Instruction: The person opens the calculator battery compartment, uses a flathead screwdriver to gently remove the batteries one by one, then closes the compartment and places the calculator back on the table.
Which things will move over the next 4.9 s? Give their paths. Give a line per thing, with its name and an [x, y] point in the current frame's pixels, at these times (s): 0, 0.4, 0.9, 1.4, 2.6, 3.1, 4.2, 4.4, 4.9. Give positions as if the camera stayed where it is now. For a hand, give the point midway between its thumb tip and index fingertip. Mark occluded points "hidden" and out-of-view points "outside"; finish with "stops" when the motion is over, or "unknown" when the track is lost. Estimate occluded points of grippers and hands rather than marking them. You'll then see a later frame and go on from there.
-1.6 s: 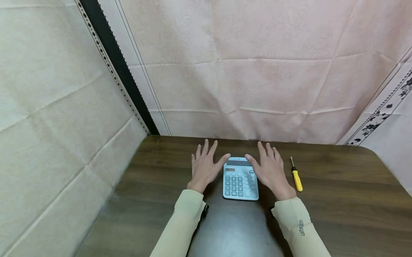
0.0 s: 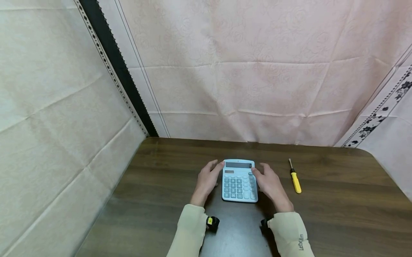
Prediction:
light blue calculator: [239, 181] [240, 181] [241, 181] [240, 180] [239, 175] [238, 170] [239, 167] [239, 165] [239, 169]
left hand: [219, 161] [222, 164] [224, 167] [225, 169] [222, 164] [220, 161] [219, 155] stops
right hand: [256, 166] [255, 169] [253, 173] [253, 174] [254, 168] [254, 163] stops

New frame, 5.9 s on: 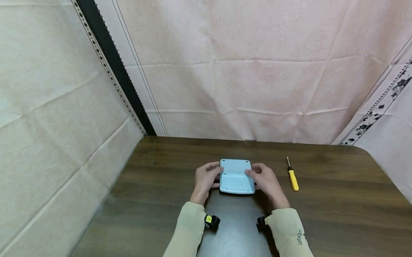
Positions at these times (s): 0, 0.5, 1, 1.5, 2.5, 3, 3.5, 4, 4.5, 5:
left hand: [220, 165] [223, 169] [224, 169] [224, 170] [226, 169] [230, 174] stops
right hand: [248, 168] [246, 172] [246, 172] [246, 173] [244, 172] [238, 176] stops

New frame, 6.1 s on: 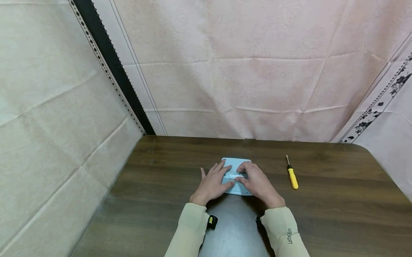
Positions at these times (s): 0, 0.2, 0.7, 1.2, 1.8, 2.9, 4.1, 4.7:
light blue battery cover: [235, 176] [235, 176] [239, 174] [254, 171] [263, 176] [265, 182] stops
right hand: [236, 176] [235, 176] [239, 170] [255, 167] [263, 172] [265, 177] [286, 167] [290, 177]

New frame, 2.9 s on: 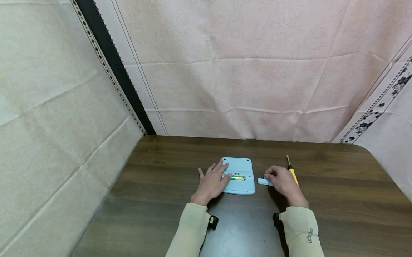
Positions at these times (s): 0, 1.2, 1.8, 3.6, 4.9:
yellow-handled screwdriver: [292, 173] [292, 173] [292, 173] [292, 161] [291, 163]
right hand: [265, 177] [287, 167] [290, 178] [296, 160] [294, 151]

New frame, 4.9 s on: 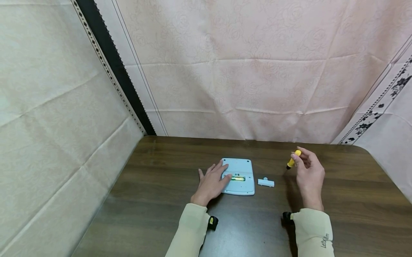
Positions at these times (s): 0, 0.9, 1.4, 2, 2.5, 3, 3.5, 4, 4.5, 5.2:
yellow-handled screwdriver: [291, 163] [268, 160] [256, 163] [253, 165] [256, 164] [258, 165] [261, 164] [255, 164] [248, 166] [254, 164]
right hand: [294, 151] [273, 150] [260, 152] [255, 155] [259, 155] [265, 155] [269, 155] [257, 155] [247, 156] [256, 154]

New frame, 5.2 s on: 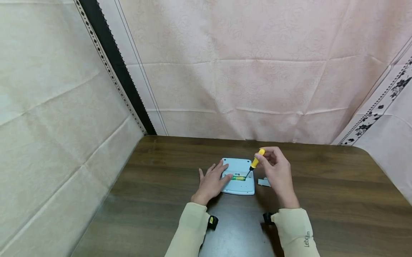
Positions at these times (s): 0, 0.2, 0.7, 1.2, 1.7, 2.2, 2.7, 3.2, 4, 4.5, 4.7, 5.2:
yellow-handled screwdriver: [255, 163] [258, 163] [258, 163] [260, 160] [279, 156] [292, 159] [293, 161] [296, 165] [295, 173] stops
right hand: [257, 154] [262, 153] [263, 152] [266, 151] [284, 151] [297, 155] [298, 158] [302, 166] [299, 176] [296, 177] [296, 177] [294, 170]

